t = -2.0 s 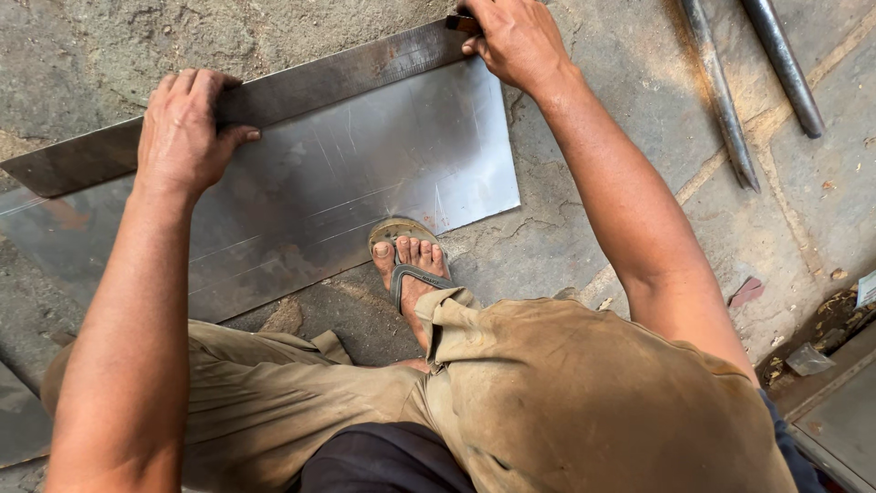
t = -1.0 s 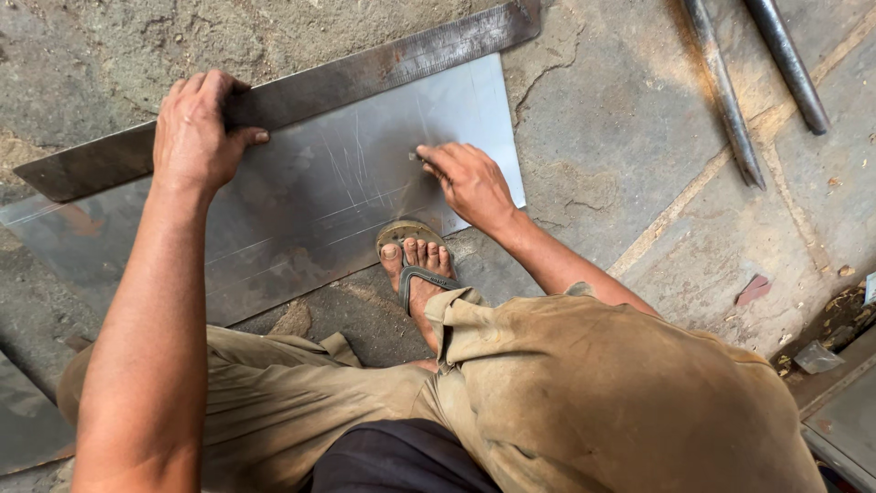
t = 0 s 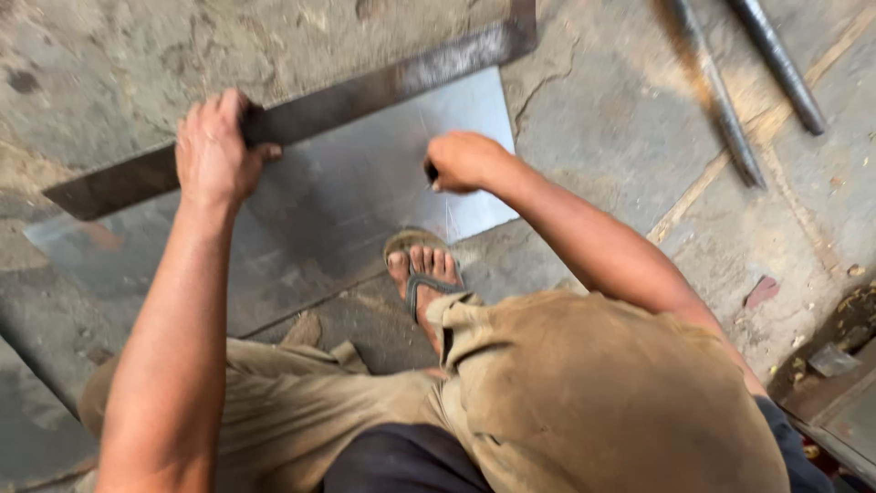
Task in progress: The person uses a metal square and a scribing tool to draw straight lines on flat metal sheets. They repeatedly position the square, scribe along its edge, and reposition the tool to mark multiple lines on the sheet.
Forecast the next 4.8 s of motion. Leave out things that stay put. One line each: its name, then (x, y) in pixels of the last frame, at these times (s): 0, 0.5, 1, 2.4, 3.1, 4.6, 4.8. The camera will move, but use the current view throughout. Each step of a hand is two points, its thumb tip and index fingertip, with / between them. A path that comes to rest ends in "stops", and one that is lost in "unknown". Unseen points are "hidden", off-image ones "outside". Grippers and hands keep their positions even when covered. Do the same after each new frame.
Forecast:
L-shaped steel square: (318, 112) (318, 109) (314, 108) (339, 192) (343, 182) (339, 193) (342, 191)
small yellow and black scribing tool: (433, 170) (414, 115) (444, 52) (464, 136) (464, 213) (427, 188) (428, 228)
left hand: (279, 152)/(248, 111) (280, 152)/(247, 112) (278, 143)/(248, 105) (316, 221)/(294, 186) (312, 217)/(287, 184) (313, 224)/(291, 192) (314, 224)/(290, 192)
right hand: (434, 159)/(429, 153) (421, 120)/(420, 112) (439, 89)/(442, 27) (456, 162)/(453, 120) (458, 212)/(458, 198) (433, 199)/(431, 194) (431, 222)/(428, 212)

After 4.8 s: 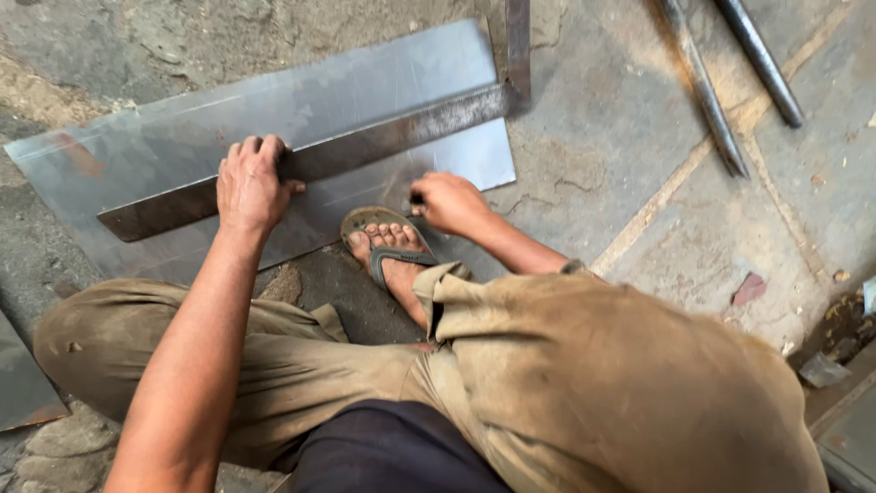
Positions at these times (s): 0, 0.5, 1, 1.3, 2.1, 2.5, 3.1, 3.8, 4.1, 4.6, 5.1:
L-shaped steel square: (333, 156) (329, 158) (330, 158) (329, 158) (328, 160) (329, 159) (337, 156) (393, 142) (527, 102) (582, 91) (453, 92)
small yellow and black scribing tool: (418, 201) (434, 161) (429, 158) (431, 157) (431, 162) (429, 158) (430, 157) (426, 177) (546, 127) (601, 133) (497, 114)
left hand: (303, 188)/(280, 152) (302, 190)/(280, 153) (303, 191)/(280, 154) (303, 191)/(281, 152) (302, 194)/(282, 153) (301, 193)/(280, 155) (302, 191)/(282, 152) (388, 180)/(357, 138) (387, 129)/(403, 97) (193, 143)/(108, 106) (229, 217)/(178, 219)
right hand: (421, 196)/(418, 186) (434, 169)/(433, 153) (428, 168)/(429, 155) (428, 169)/(431, 157) (427, 172)/(432, 160) (426, 168)/(429, 156) (430, 163)/(430, 153) (413, 185)/(408, 174) (543, 110)/(527, 110) (588, 110)/(577, 128) (482, 110)/(482, 124)

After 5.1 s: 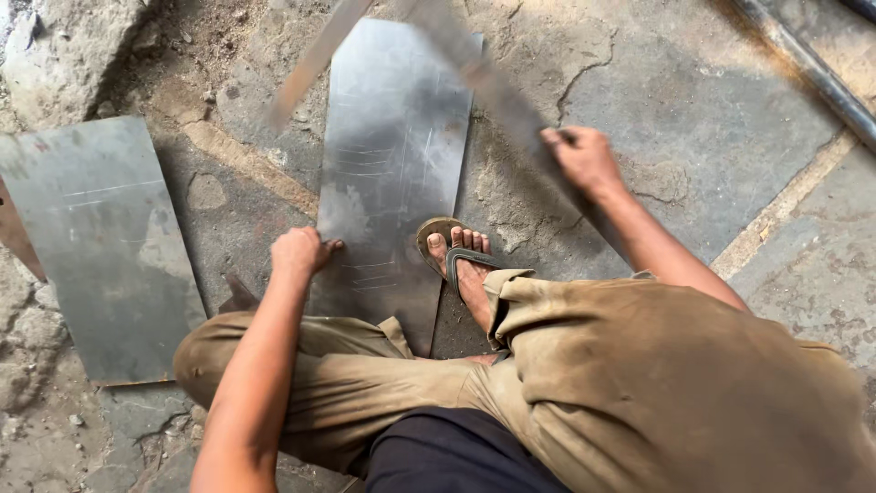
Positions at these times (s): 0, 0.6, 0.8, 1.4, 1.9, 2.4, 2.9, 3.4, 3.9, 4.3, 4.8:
L-shaped steel square: (520, 123) (421, 168) (421, 167) (412, 162) (415, 162) (417, 163) (411, 159) (408, 159) (413, 155) stops
small yellow and black scribing tool: (565, 138) (516, 204) (518, 203) (514, 202) (518, 195) (514, 198) (516, 196) (515, 195) (523, 174) (396, 103) (460, 144)
shiny rectangular metal sheet: (386, 205) (396, 169) stops
left hand: (341, 241)/(308, 243) (331, 159)/(328, 116) (334, 155)/(335, 116) (333, 155)/(327, 119) (332, 155)/(330, 118) (334, 154)/(330, 114) (335, 152)/(332, 114) (335, 153)/(334, 116) (336, 141)/(329, 103) (405, 160)/(345, 123) (406, 162)/(344, 125)
right hand: (548, 135)/(553, 150) (492, 217)/(505, 172) (497, 217)/(510, 177) (498, 213)/(506, 174) (500, 212)/(510, 174) (502, 210)/(510, 173) (502, 208)/(511, 173) (503, 207)/(510, 171) (514, 188)/(514, 163) (393, 123)/(386, 97) (475, 153)/(442, 137)

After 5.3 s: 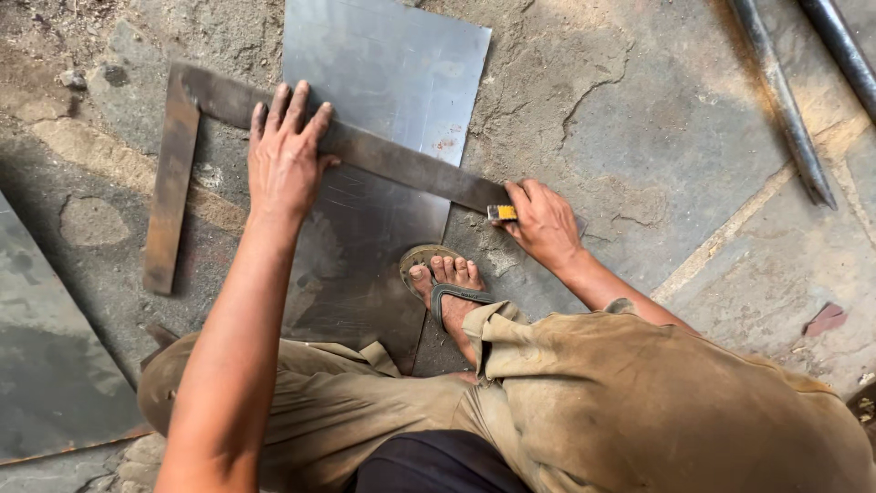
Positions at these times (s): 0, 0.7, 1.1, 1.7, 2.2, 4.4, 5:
L-shaped steel square: (383, 159) (375, 149) (377, 147) (371, 145) (385, 138) (279, 194) (284, 201)
small yellow and black scribing tool: (508, 214) (504, 211) (491, 142) (482, 163) (475, 179) hidden hidden
left hand: (333, 160)/(326, 101) (334, 154)/(327, 98) (338, 156)/(324, 100) (309, 130)/(288, 49) (315, 185)/(268, 140) (284, 278)/(238, 273) (286, 283)/(240, 282)
right hand: (499, 226)/(509, 183) (496, 223)/(506, 184) (487, 157)/(486, 140) (437, 156)/(403, 129) (472, 200)/(485, 155) unknown

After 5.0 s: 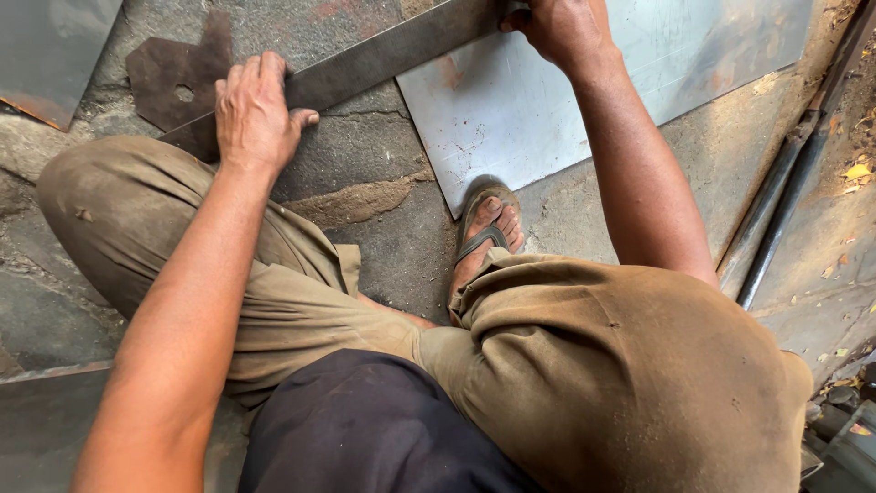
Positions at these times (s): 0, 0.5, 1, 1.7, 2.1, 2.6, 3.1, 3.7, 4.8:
L-shaped steel square: (400, 49) (398, 52) (400, 54) (402, 51) (401, 53) (422, 17) (568, 26) (442, 34) (426, 35)
small yellow and black scribing tool: hidden (501, 60) (425, 87) (436, 108) (412, 87) outside (628, 119) (525, 52) (501, 27)
shiny rectangular metal sheet: (600, 64) (600, 64) (600, 64) (600, 64) (600, 64) (600, 64) (594, 71) (551, 21) (551, 21)
left hand: (319, 117)/(280, 72) (320, 121)/(281, 78) (322, 121)/(284, 79) (319, 114)/(284, 75) (318, 118)/(282, 78) (328, 67)/(293, 11) (425, 145)/(385, 134) (316, 57)/outside (324, 78)/(313, 21)

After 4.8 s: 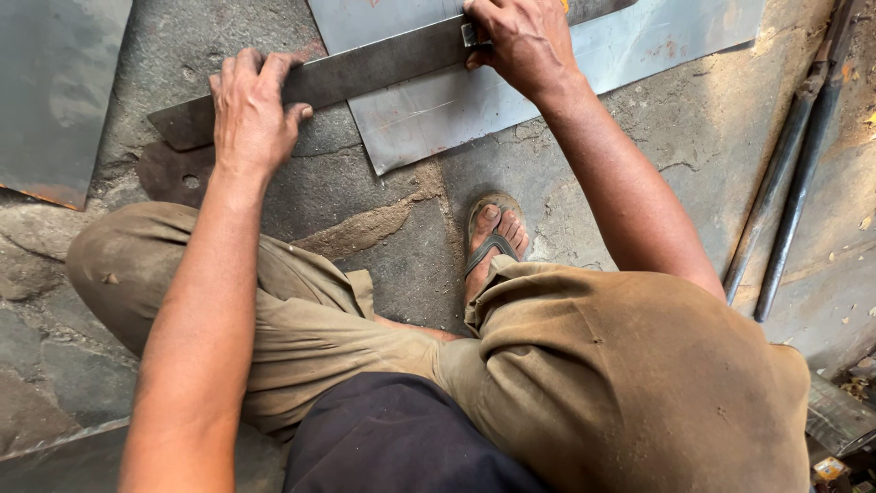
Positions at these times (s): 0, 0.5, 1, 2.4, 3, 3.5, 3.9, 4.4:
small yellow and black scribing tool: (476, 36) (436, 167) (418, 117) (401, 106) (391, 104) (394, 107) (411, 143) (488, 32)
left hand: (312, 114)/(294, 63) (314, 112)/(297, 61) (316, 112)/(298, 61) (316, 113)/(296, 67) (319, 113)/(299, 66) (317, 110)/(297, 63) (317, 113)/(299, 67) (307, 122)/(282, 78)
right hand: (473, 62)/(476, 13) (439, 174)/(419, 153) (422, 128)/(424, 110) (409, 116)/(405, 97) (392, 110)/(393, 95) (405, 114)/(393, 99) (423, 147)/(416, 144) (486, 58)/(492, 7)

